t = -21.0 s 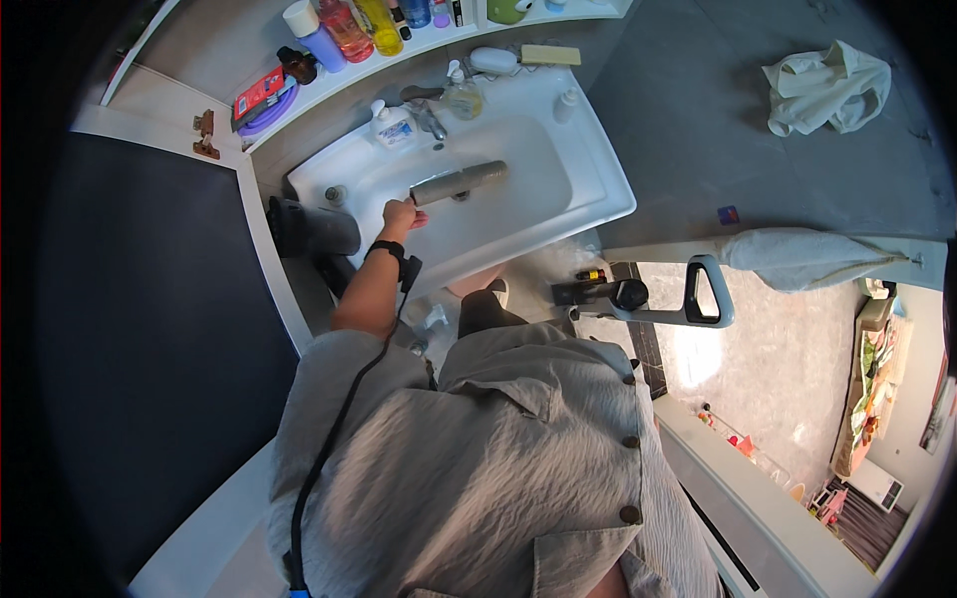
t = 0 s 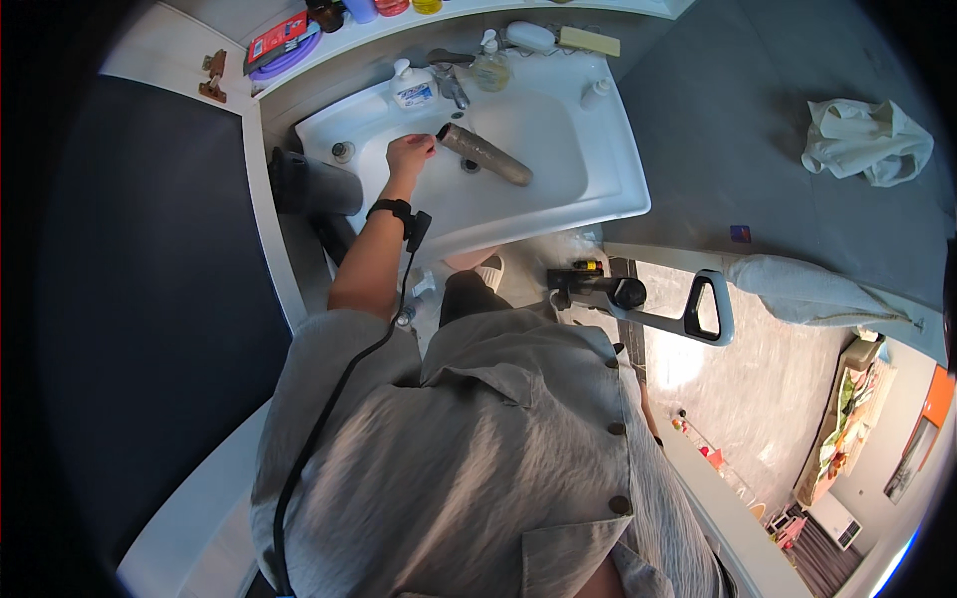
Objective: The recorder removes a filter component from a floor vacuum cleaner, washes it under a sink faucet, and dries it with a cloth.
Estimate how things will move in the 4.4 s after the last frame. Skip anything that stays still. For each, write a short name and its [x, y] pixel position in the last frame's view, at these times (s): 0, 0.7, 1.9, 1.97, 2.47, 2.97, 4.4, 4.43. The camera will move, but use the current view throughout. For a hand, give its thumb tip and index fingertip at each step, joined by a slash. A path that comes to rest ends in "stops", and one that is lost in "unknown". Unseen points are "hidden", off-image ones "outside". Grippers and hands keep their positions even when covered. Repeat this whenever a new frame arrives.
gray cylindrical vacuum roller brush: [484, 154] [478, 179] [465, 188] [477, 181] [497, 166] [499, 160] [570, 167] [570, 168]
white pump soap bottle with blue label: [413, 88] [413, 88] [522, 144] [558, 151] [642, 163] [642, 163] hidden hidden
left hand: [433, 137]/[432, 139] [434, 209]/[435, 205] [444, 213]/[432, 197] [447, 210]/[434, 194] [468, 188]/[454, 164] [469, 177]/[460, 153] [546, 175]/[546, 154] [547, 175]/[546, 153]
right hand: [615, 372]/[612, 371] [480, 111]/[475, 90] [561, 138]/[562, 122] [593, 153]/[596, 138] [606, 177]/[638, 154] [585, 183]/[593, 146] [606, 182]/[589, 146] [606, 182]/[589, 146]

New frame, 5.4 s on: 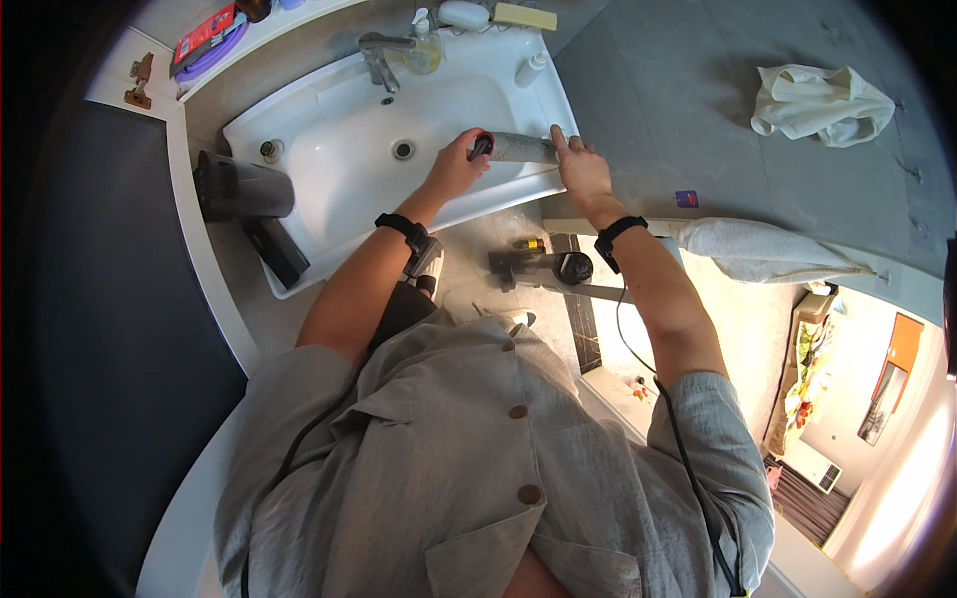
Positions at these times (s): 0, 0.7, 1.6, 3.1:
left hand: [486, 157]/[485, 136] [471, 162]/[469, 141] [463, 163]/[469, 136] [459, 162]/[470, 134]
right hand: [570, 159]/[558, 129] [578, 168]/[568, 138] [557, 163]/[534, 128] [578, 173]/[565, 146]

